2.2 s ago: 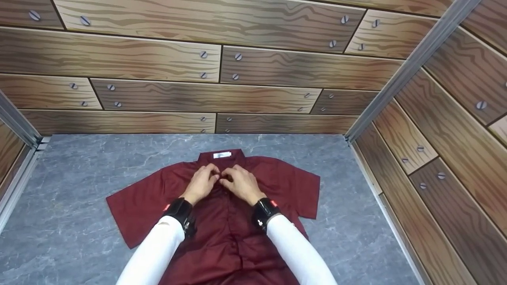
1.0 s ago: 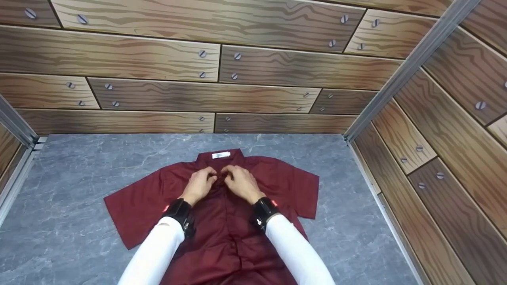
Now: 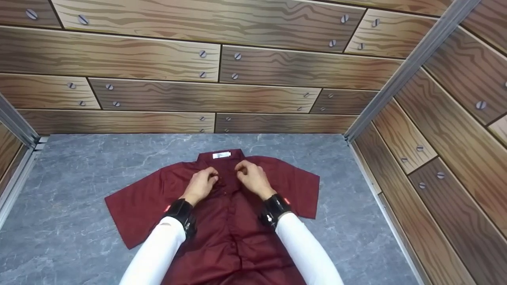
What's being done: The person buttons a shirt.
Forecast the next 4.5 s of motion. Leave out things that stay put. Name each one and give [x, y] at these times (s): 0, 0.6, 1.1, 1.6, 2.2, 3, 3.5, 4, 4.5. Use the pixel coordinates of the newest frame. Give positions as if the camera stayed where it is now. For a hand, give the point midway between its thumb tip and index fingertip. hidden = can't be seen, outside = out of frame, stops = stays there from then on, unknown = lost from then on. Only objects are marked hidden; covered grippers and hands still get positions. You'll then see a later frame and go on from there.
right hand: [245, 173] [252, 180] [244, 179] [239, 179] stops

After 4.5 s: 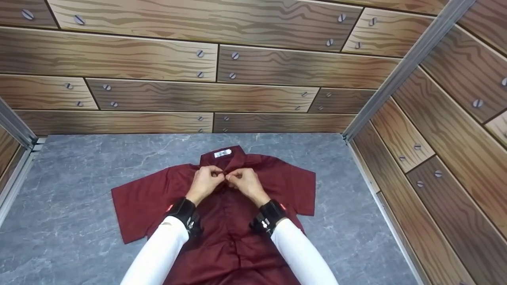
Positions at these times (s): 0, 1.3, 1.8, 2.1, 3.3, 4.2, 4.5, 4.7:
left hand: [231, 178] [233, 179] [231, 176] [228, 175] [198, 181] [208, 200] [208, 197] [212, 193]
right hand: [236, 180] [237, 182] [239, 165] [239, 168] unknown

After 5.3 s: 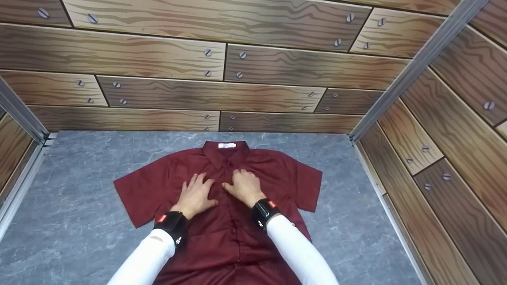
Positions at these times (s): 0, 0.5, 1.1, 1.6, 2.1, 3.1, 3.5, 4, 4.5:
left hand: [224, 194] [226, 188] [235, 186] [234, 183] [236, 181] [234, 182] [233, 184] [235, 186] [235, 188]

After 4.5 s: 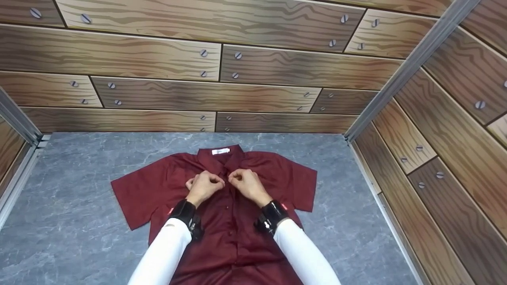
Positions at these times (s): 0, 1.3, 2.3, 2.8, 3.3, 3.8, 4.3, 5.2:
left hand: [232, 188] [231, 188] [231, 186] [233, 187] [232, 187] [230, 185] [226, 185] [213, 196]
right hand: [238, 182] [234, 183] [238, 186] [238, 187] [238, 187] [234, 188] [238, 181] [255, 187]

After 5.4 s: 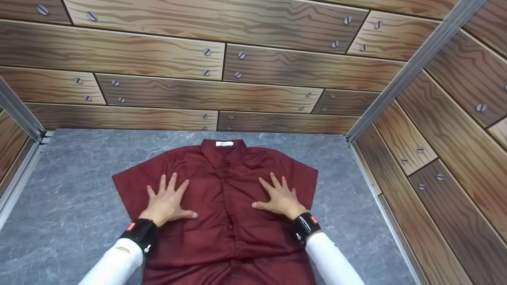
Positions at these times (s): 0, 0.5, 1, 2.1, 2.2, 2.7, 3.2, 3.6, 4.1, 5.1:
right hand: [263, 193] [264, 187] [261, 184] [239, 197] [240, 196] [243, 194] [241, 192] [238, 193] [238, 193] [242, 196]

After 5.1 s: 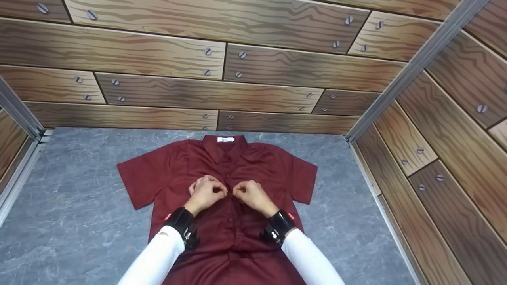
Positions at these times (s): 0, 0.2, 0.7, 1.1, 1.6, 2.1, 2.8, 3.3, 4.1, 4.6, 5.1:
left hand: [234, 197] [234, 198] [233, 197] [231, 198] [231, 197] [232, 197] [232, 196] [232, 196] [234, 198] [232, 192] [217, 201]
right hand: [242, 196] [241, 194] [240, 192] [237, 191] [236, 193] [236, 194] [239, 194] [239, 195] [240, 196] [240, 200] [262, 189]

